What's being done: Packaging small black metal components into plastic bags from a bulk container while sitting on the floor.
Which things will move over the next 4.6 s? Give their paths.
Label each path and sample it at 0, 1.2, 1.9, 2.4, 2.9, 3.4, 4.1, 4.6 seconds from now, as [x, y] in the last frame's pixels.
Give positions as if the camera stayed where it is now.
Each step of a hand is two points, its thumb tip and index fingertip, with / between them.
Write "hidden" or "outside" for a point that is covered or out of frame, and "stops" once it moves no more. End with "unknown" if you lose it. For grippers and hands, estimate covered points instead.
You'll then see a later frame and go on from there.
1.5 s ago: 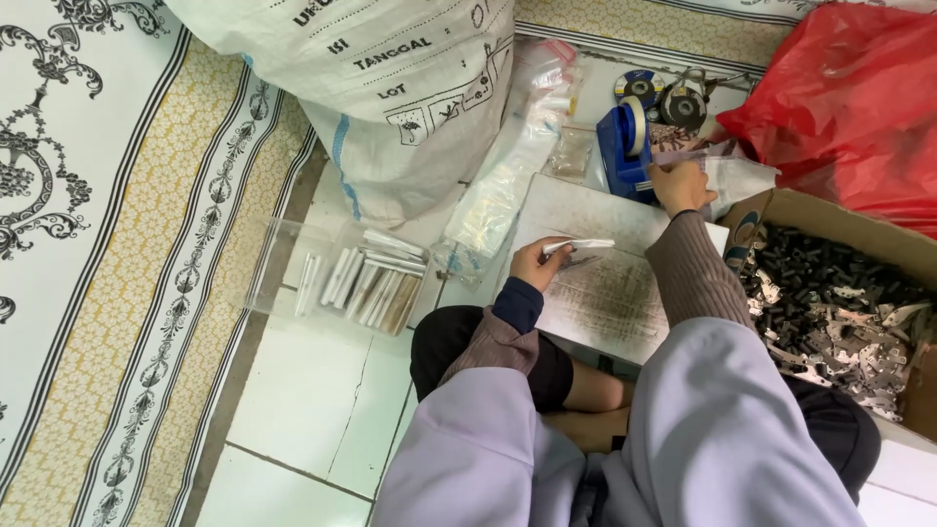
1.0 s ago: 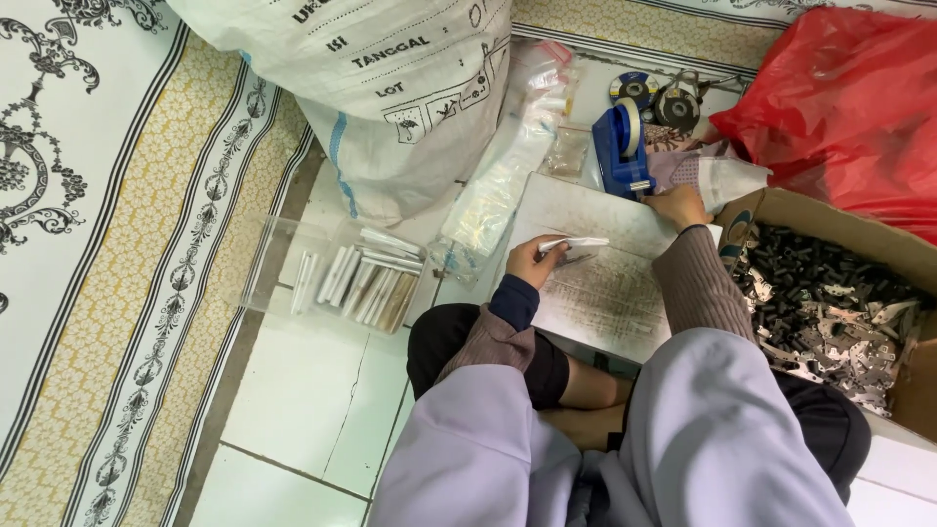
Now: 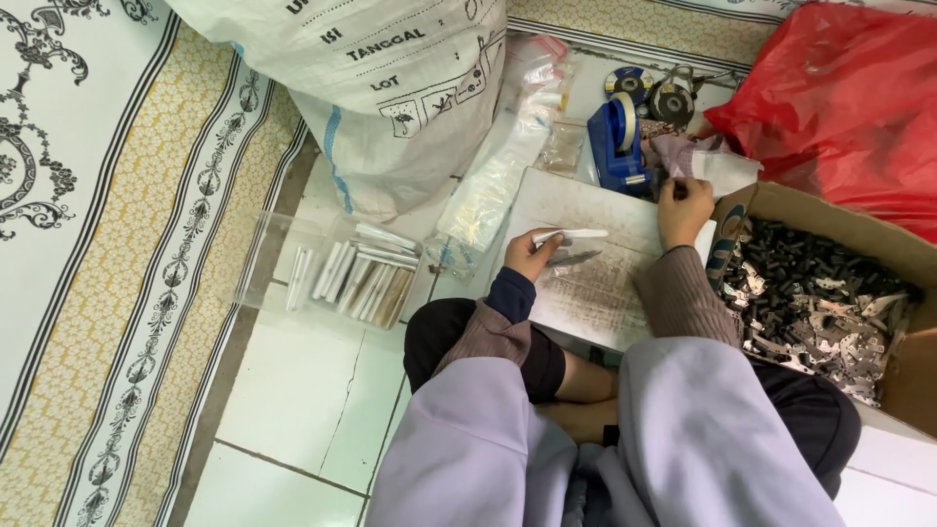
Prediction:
slim white wrapped packet: [571, 234] [590, 272] [590, 273] [590, 274] [591, 273] [592, 278] [593, 293] [597, 293]
left hand: [560, 237]/[561, 230] [581, 276]/[580, 270] [583, 277]/[584, 271] [588, 280]/[588, 275] [581, 274]/[584, 275] [584, 277]/[580, 282] [610, 300]/[598, 285] [605, 302]/[595, 283]
right hand: [673, 183]/[675, 181] [598, 287]/[596, 282] [593, 281]/[589, 281] [593, 276]/[592, 283] [584, 282]/[629, 257] [612, 285]/[628, 256] [617, 288]/[616, 270] [608, 297]/[607, 291]

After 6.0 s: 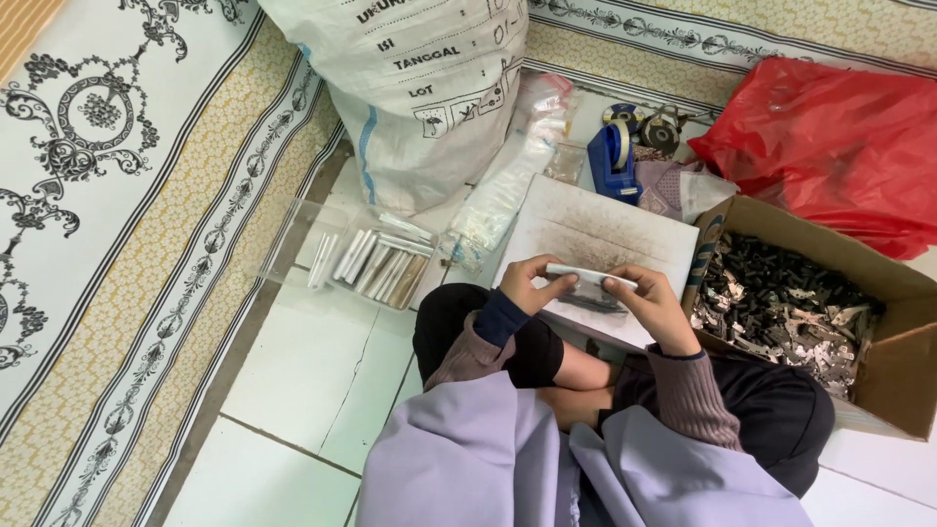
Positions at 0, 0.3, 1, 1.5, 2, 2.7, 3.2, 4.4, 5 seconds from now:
slim white wrapped packet: [589, 275] [550, 281] [379, 286] [303, 254] [320, 250] [335, 252] [332, 254] [359, 262] [359, 262]
left hand: [578, 280]/[570, 272] [535, 288]/[530, 281] [376, 305]/[373, 300] [302, 261]/[301, 259] [328, 261]/[321, 261] [335, 268]/[330, 260] [336, 275]/[323, 262] [747, 320]/[750, 301] [717, 319]/[715, 300]
right hand: [603, 280]/[598, 281] [577, 286]/[568, 279] [397, 269]/[392, 264] [308, 248]/[305, 219] [326, 265]/[322, 244] [324, 270]/[320, 250] [343, 270]/[335, 251] [794, 324]/[804, 320] [722, 330]/[732, 337]

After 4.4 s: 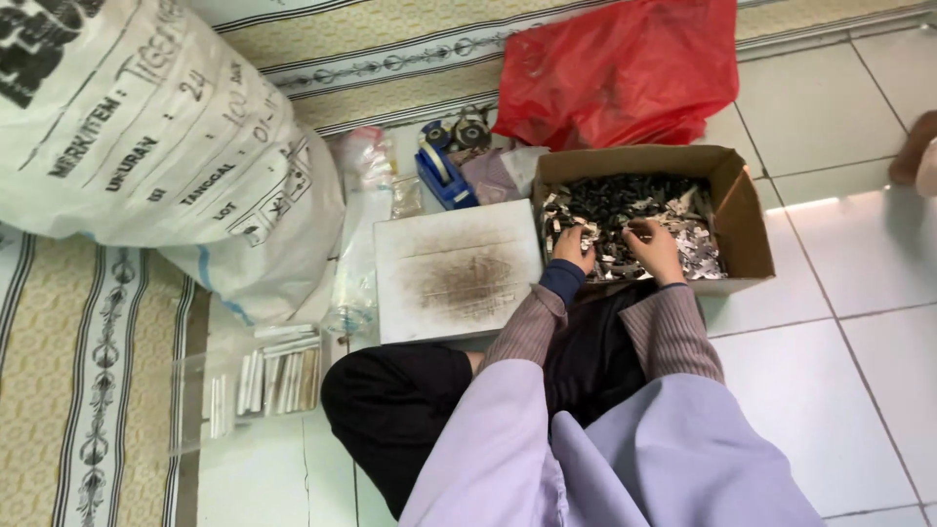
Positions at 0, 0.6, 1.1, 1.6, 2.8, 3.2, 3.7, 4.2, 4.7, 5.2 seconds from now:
flat silver metal piece: hidden hidden hidden [643, 219] [605, 192] [591, 196] [566, 198] [458, 264] [459, 262] [464, 237]
left hand: [593, 244]/[588, 227] [574, 254]/[567, 239] [575, 249]/[564, 235] [581, 234]/[578, 228] [598, 212]/[591, 210] [581, 210]/[580, 206] [556, 215]/[553, 204] [460, 282]/[443, 274] [486, 263]/[480, 253] [571, 216]/[578, 201]
right hand: [621, 231]/[629, 223] [586, 261]/[599, 262] [628, 220]/[648, 211] [622, 240]/[643, 226] [599, 205]/[604, 195] [590, 202]/[592, 200] [569, 216]/[563, 209] [484, 279]/[476, 263] [538, 230]/[542, 206] [574, 224]/[580, 220]

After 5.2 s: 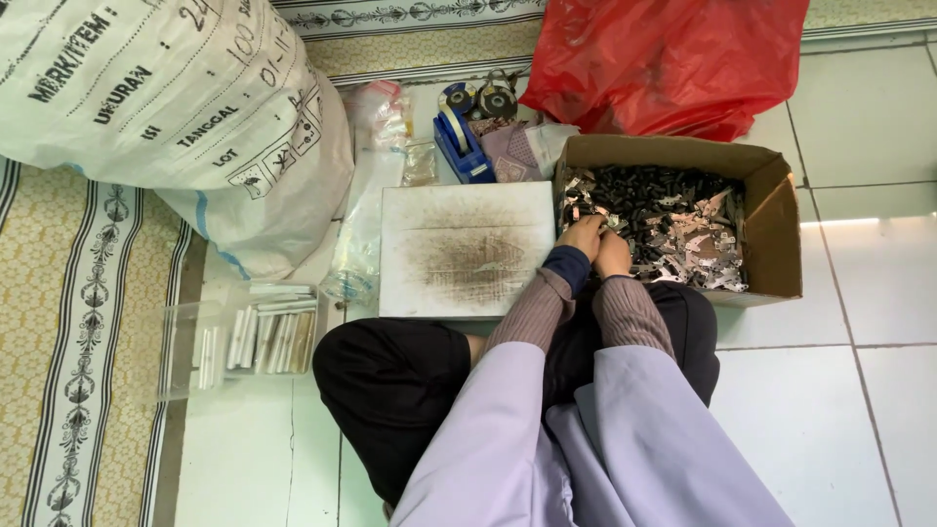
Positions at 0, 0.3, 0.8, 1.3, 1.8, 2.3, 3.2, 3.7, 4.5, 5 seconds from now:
flat silver metal piece: hidden [605, 222] [524, 259] [483, 283] [485, 275] [477, 261] stops
flat silver metal piece: hidden hidden hidden hidden hidden hidden hidden hidden [552, 238] [476, 273]
left hand: [595, 232]/[604, 217] [597, 226]/[601, 208] [514, 261]/[515, 251] [477, 290]/[465, 280] [477, 278]/[465, 269] [602, 245]/[608, 226] [583, 249]/[576, 228] [581, 249]/[577, 236] [539, 245]/[546, 230] [472, 284]/[470, 271]
right hand: [597, 240]/[604, 236] [602, 229]/[611, 226] [512, 273]/[517, 253] [487, 303]/[486, 291] [478, 305]/[482, 272] [611, 256]/[621, 245] [593, 243]/[594, 223] [594, 242]/[598, 230] [560, 237]/[561, 221] [482, 303]/[471, 277]

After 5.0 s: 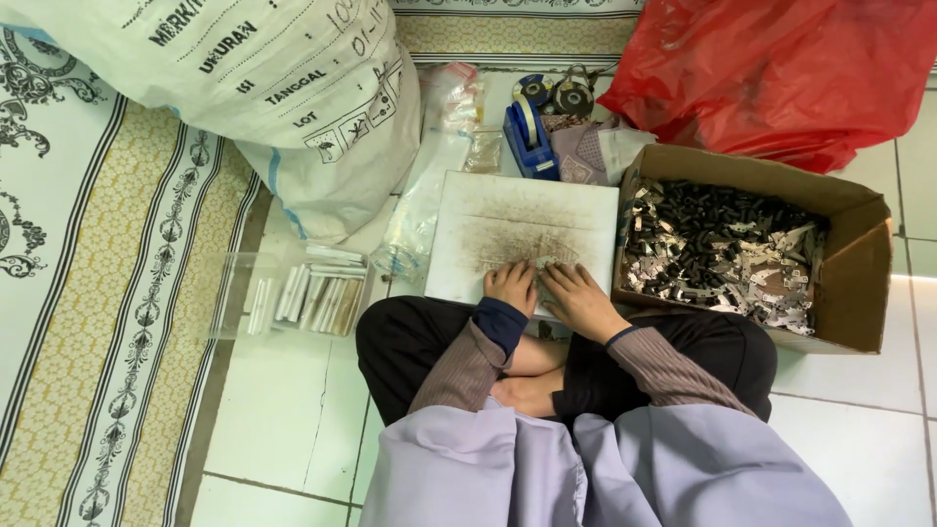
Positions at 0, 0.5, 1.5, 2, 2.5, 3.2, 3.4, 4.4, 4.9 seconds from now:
flat silver metal piece: [539, 271] [530, 272] [542, 249] stops
flat silver metal piece: hidden hidden hidden hidden hidden hidden hidden [669, 229] [689, 220]
left hand: [535, 281]/[535, 267] [522, 280]/[521, 268] [654, 269]/[653, 261] [648, 248]/[647, 250] [655, 253]/[651, 253] [662, 230]/[665, 224] [662, 229]/[665, 221] [660, 226]/[663, 211] [687, 216]/[686, 214]
right hand: [545, 302]/[539, 274] [540, 294]/[540, 258] [650, 261]/[664, 256] [662, 247]/[669, 247] [669, 244]/[670, 239] [718, 248]/[730, 241] [699, 242]/[703, 235] [673, 239]/[673, 234] [706, 204]/[697, 205]

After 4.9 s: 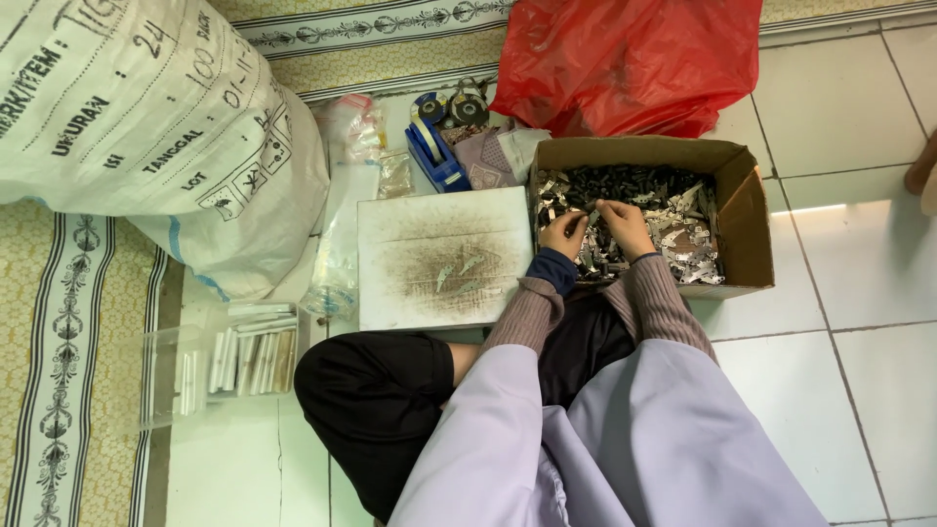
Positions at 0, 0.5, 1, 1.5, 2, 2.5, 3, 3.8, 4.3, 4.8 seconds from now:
flat silver metal piece: [591, 215] [520, 286] [481, 300] [486, 291] stops
flat silver metal piece: hidden hidden hidden hidden hidden hidden [668, 247] [658, 218] [599, 221] [589, 219]
left hand: [586, 213]/[586, 211] [516, 286]/[511, 283] [476, 306]/[469, 296] [486, 296]/[477, 282] [618, 248]/[615, 234] [604, 250]/[602, 245] [603, 250]/[601, 246] [608, 224]/[597, 221] [589, 212]/[589, 216] [596, 208]/[596, 199]
right hand: [596, 201]/[591, 203] [527, 282]/[524, 274] [492, 306]/[488, 295] [510, 285]/[504, 267] [657, 251]/[684, 235] [640, 277]/[680, 251] [648, 272]/[664, 266] [642, 227]/[653, 238] [595, 229]/[599, 223] [599, 219]/[594, 214]

